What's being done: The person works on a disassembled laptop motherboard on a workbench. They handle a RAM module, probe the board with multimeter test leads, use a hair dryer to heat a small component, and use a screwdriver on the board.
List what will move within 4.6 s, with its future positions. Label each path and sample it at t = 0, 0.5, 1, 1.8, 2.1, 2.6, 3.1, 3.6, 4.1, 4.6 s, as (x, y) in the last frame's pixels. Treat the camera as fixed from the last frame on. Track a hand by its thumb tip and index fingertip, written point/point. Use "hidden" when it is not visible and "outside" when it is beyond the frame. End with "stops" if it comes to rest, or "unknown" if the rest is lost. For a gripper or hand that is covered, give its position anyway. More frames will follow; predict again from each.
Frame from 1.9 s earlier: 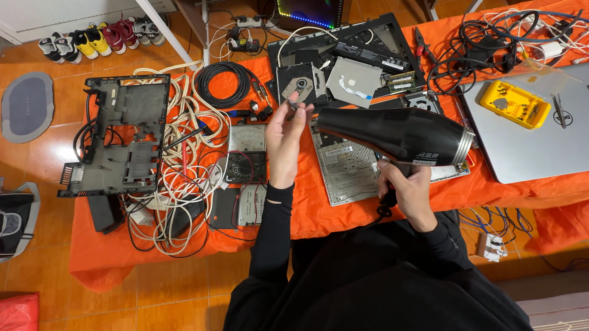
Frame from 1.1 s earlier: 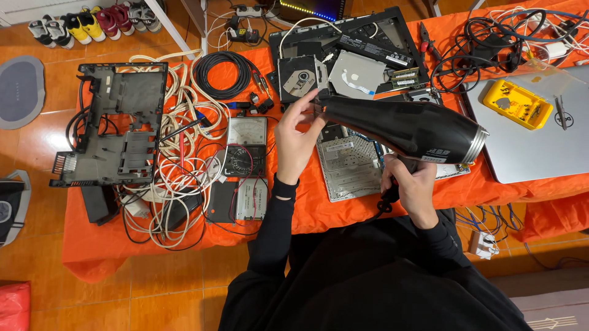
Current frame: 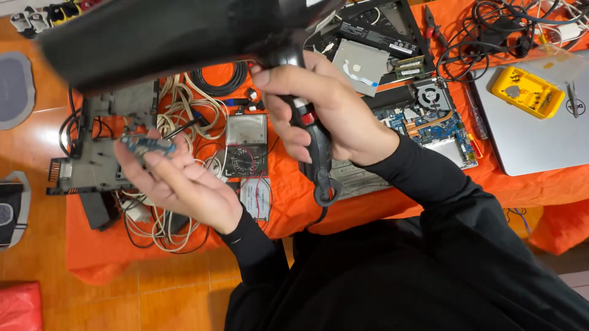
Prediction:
black hair dryer: (216, 32) (256, 23) (256, 50) (256, 57) stops
small blue circuit board: (149, 145) (162, 137) (171, 132) (323, 126) (338, 133) (343, 137) (386, 92) (360, 82) (369, 92) (369, 92)
left hand: (153, 155)/(118, 140) (158, 150)/(130, 132) (168, 145)/(144, 127) (320, 137)/(310, 99) (336, 148)/(330, 111) (335, 145)/(331, 108) (280, 117)/(266, 88) (245, 111)/(236, 95) (318, 131)/(315, 114) (348, 143)/(354, 131)
right hand: (264, 74)/(269, 83) (253, 48)/(258, 57) (252, 70)/(258, 80) (326, 157)/(326, 110) (336, 162)/(341, 120) (338, 160)/(349, 120) (380, 111)/(399, 82) (359, 92)/(369, 72) (409, 101)/(409, 88) (533, 133)/(529, 121)

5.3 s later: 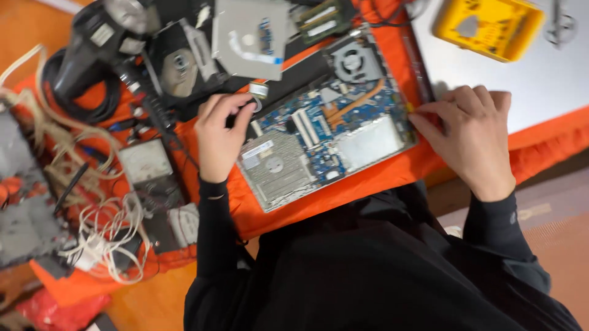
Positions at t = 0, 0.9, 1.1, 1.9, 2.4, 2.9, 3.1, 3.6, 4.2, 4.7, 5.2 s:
screwdriver with red and yellow handle: (410, 108) (406, 120) (408, 116) hidden hidden hidden (430, 4) (228, 69) (207, 116) (209, 113) (206, 117)
left hand: (249, 107)/(244, 99) (263, 127)/(252, 103) (275, 140)/(264, 111) (274, 138)/(263, 116) (274, 136)/(259, 110) (272, 138)/(265, 117) (269, 138)/(263, 121) (267, 141)/(259, 126) (268, 143)/(257, 129) (268, 144)/(259, 129) (268, 145)/(236, 109)
right hand: (418, 119)/(428, 112) (424, 138)/(433, 130) (431, 131)/(439, 123) unknown

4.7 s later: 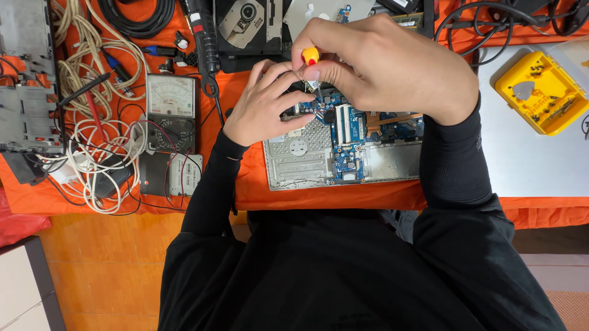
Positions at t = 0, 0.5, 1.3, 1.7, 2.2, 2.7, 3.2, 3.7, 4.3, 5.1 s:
screwdriver with red and yellow handle: (313, 66) (314, 69) (311, 68) (312, 67) (315, 65) (318, 63) (321, 62) (321, 61) (323, 60) (322, 65)
left hand: (313, 118)/(309, 99) (311, 119)/(297, 70) (243, 83)/(226, 36) (286, 93)/(271, 52) (309, 122)/(305, 81) (308, 121)/(307, 85) (309, 121)/(308, 88) (308, 119)/(308, 86) (309, 119)/(309, 85) (309, 119)/(298, 57)
right hand: (305, 75)/(303, 59) (304, 80)/(304, 67) (303, 79)/(303, 64) (305, 78)/(302, 65) (306, 76)/(306, 62) (312, 68)/(308, 58) (315, 69)/(310, 58) (315, 67)/(310, 59) (317, 65)/(313, 55) (318, 73)/(308, 62)

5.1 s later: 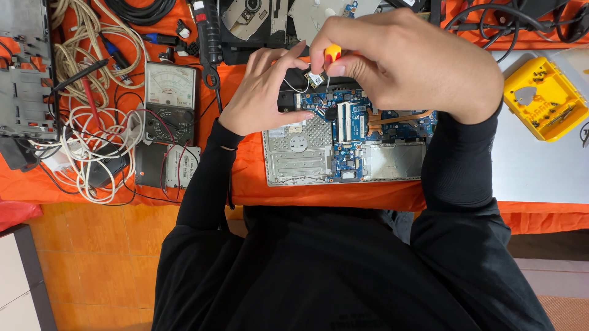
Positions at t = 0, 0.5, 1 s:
screwdriver with red and yellow handle: (331, 61) (325, 73) (323, 68)
left hand: (311, 117)/(303, 53) (314, 114)/(309, 88) (314, 111)/(312, 94)
right hand: (327, 69)/(318, 57) (318, 92)/(305, 71) (331, 69)/(313, 69)

